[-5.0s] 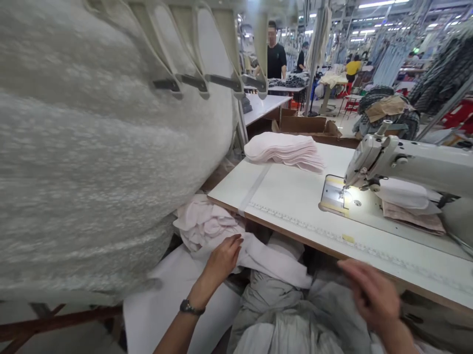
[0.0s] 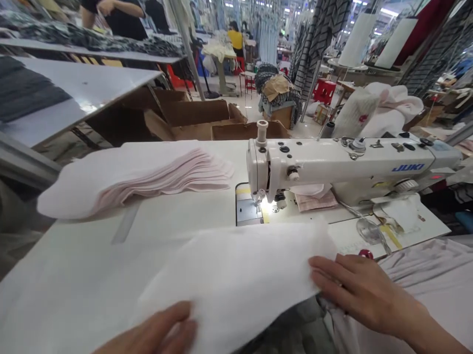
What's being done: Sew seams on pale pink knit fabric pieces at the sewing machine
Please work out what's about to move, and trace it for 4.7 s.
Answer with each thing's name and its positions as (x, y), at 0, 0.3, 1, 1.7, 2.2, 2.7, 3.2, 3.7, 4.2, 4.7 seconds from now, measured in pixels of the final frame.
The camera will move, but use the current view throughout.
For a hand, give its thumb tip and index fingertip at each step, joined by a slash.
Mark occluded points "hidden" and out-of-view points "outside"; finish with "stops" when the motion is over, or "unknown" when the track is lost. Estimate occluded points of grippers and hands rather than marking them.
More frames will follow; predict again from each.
pale pink knit garment piece: (214, 280) (239, 271) (246, 272) (194, 304) (188, 308) (201, 287) (208, 259) (206, 261) (206, 272) (231, 274)
right hand: (335, 289)/(319, 280) (307, 245)/(306, 238) (321, 247)/(314, 252) (328, 263)/(319, 262) (359, 277)/(344, 277) (307, 264)/(308, 268) (279, 233)/(278, 236) (284, 231)/(280, 242) (279, 229)/(276, 232) (299, 226)/(291, 219)

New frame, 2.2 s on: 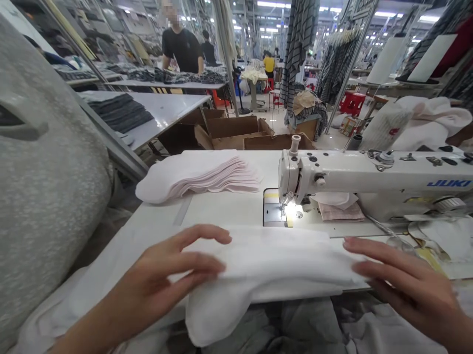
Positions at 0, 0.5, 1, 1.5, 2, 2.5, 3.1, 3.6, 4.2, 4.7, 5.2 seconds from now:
pale pink knit garment piece: (236, 270) (240, 264) (240, 248) (238, 250) (238, 258) (259, 263) (278, 249) (276, 246) (272, 248) (270, 255) (242, 240)
left hand: (204, 272)/(214, 282) (224, 241)/(221, 249) (234, 223)/(235, 231) (234, 222)/(235, 228) (235, 223)/(244, 229) (259, 235)/(269, 229) (279, 222)/(286, 217) (278, 215)/(283, 213) (277, 215)/(282, 216) (271, 224)/(274, 218) (270, 205)/(272, 204)
right hand: (383, 281)/(367, 277) (329, 263)/(330, 268) (302, 236)/(301, 240) (306, 235)/(302, 245) (302, 233)/(299, 236) (322, 231)/(314, 224) (337, 222)/(333, 223) (334, 216)/(330, 213) (333, 216)/(328, 213) (332, 216)/(328, 214) (292, 287)/(278, 270)

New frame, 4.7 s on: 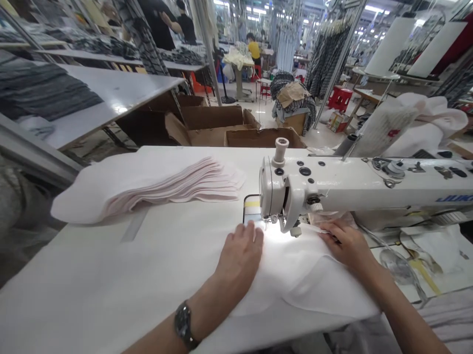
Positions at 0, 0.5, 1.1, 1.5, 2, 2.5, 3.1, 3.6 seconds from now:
pale pink knit garment piece: (251, 287) (214, 273) (202, 264) (210, 259) (209, 261) (204, 261) (204, 251) (206, 236)
left hand: (254, 244)/(258, 235) (253, 220)/(256, 217) (261, 263)/(267, 262) (247, 286)/(250, 277) (267, 262)/(272, 251) (264, 263)/(272, 246) (261, 279)/(273, 272) (260, 257)/(266, 262)
right hand: (325, 231)/(321, 227) (278, 330)/(261, 306) (285, 320)/(266, 307) (288, 317)/(272, 309) (295, 313)/(277, 303) (290, 321)/(275, 308) (284, 297)/(274, 298) (284, 276)/(272, 274)

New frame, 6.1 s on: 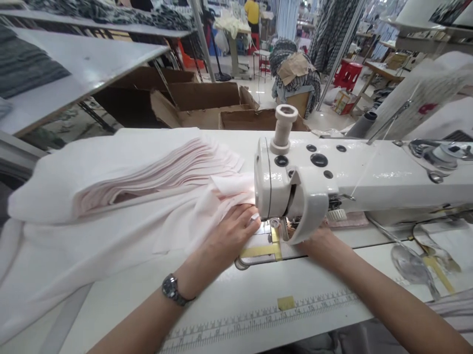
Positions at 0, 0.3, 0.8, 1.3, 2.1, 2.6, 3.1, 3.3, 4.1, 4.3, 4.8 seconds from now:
pale pink knit garment piece: (181, 221) (175, 224) (139, 293) (151, 284) (140, 298) (166, 309) (147, 311) (149, 306) (186, 327) (190, 300) (198, 295)
black thread snips: hidden hidden (259, 328) (246, 330) (257, 349) outside hidden hidden hidden (313, 331) (304, 309)
left hand: (253, 227)/(261, 225) (252, 224)/(262, 220) outside outside outside (243, 323)/(261, 307) (253, 323)/(263, 303) (253, 321)/(264, 298) (196, 278)/(217, 256) (144, 301)/(183, 270) (172, 304)/(191, 293)
right hand: (297, 230)/(288, 233) (292, 229)/(288, 220) (274, 333)/(264, 323) (247, 325)/(257, 316) outside/(260, 345) outside (266, 281)/(279, 281) (264, 282)/(277, 281) (315, 294)/(322, 310) (293, 330)/(297, 319) (322, 313)/(309, 312)

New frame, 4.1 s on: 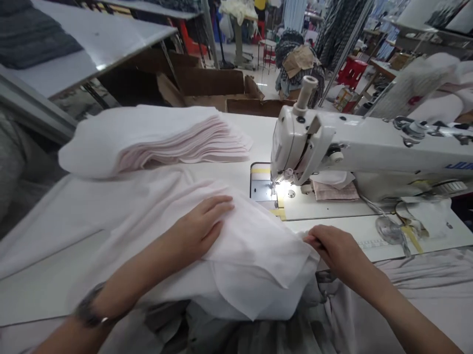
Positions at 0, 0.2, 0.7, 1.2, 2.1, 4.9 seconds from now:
pale pink knit garment piece: (214, 251) (214, 237) (221, 232) (255, 263) (276, 255) (240, 298)
black thread snips: hidden (308, 264) (302, 253) (325, 256) (385, 264) hidden
left hand: (218, 222)/(234, 209) (178, 235)/(206, 217) (204, 233)/(214, 233) (227, 233)/(222, 258) (253, 221)/(244, 209) (250, 320)/(220, 292)
right hand: (311, 237)/(316, 249) (293, 263)/(296, 258) (315, 256)/(306, 254) (334, 253)/(317, 284) (347, 284)/(330, 262) unknown

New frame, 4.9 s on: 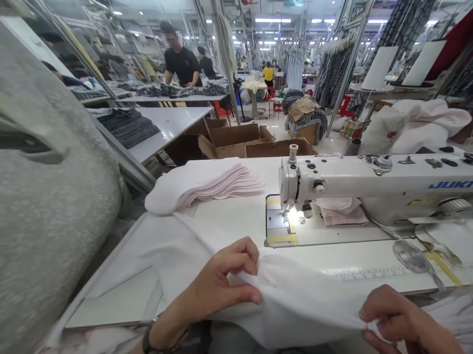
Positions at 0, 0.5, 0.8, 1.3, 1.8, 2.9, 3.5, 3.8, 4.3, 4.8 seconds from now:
pale pink knit garment piece: (259, 290) (253, 294) (254, 316) (264, 269) (282, 256) (283, 251) (284, 253) (284, 255) (285, 250) (242, 229)
black thread snips: hidden (406, 319) (372, 282) (345, 251) (344, 226) hidden (343, 220) (341, 218) (340, 218) hidden
left hand: (265, 300)/(246, 289) (266, 276)/(257, 272) (237, 300)/(230, 299) (270, 231)/(271, 239) (282, 228)/(288, 224) (281, 220)/(285, 221) (281, 221)/(284, 223) (281, 222)/(285, 220) (280, 230)/(284, 217) (287, 224)/(281, 210)

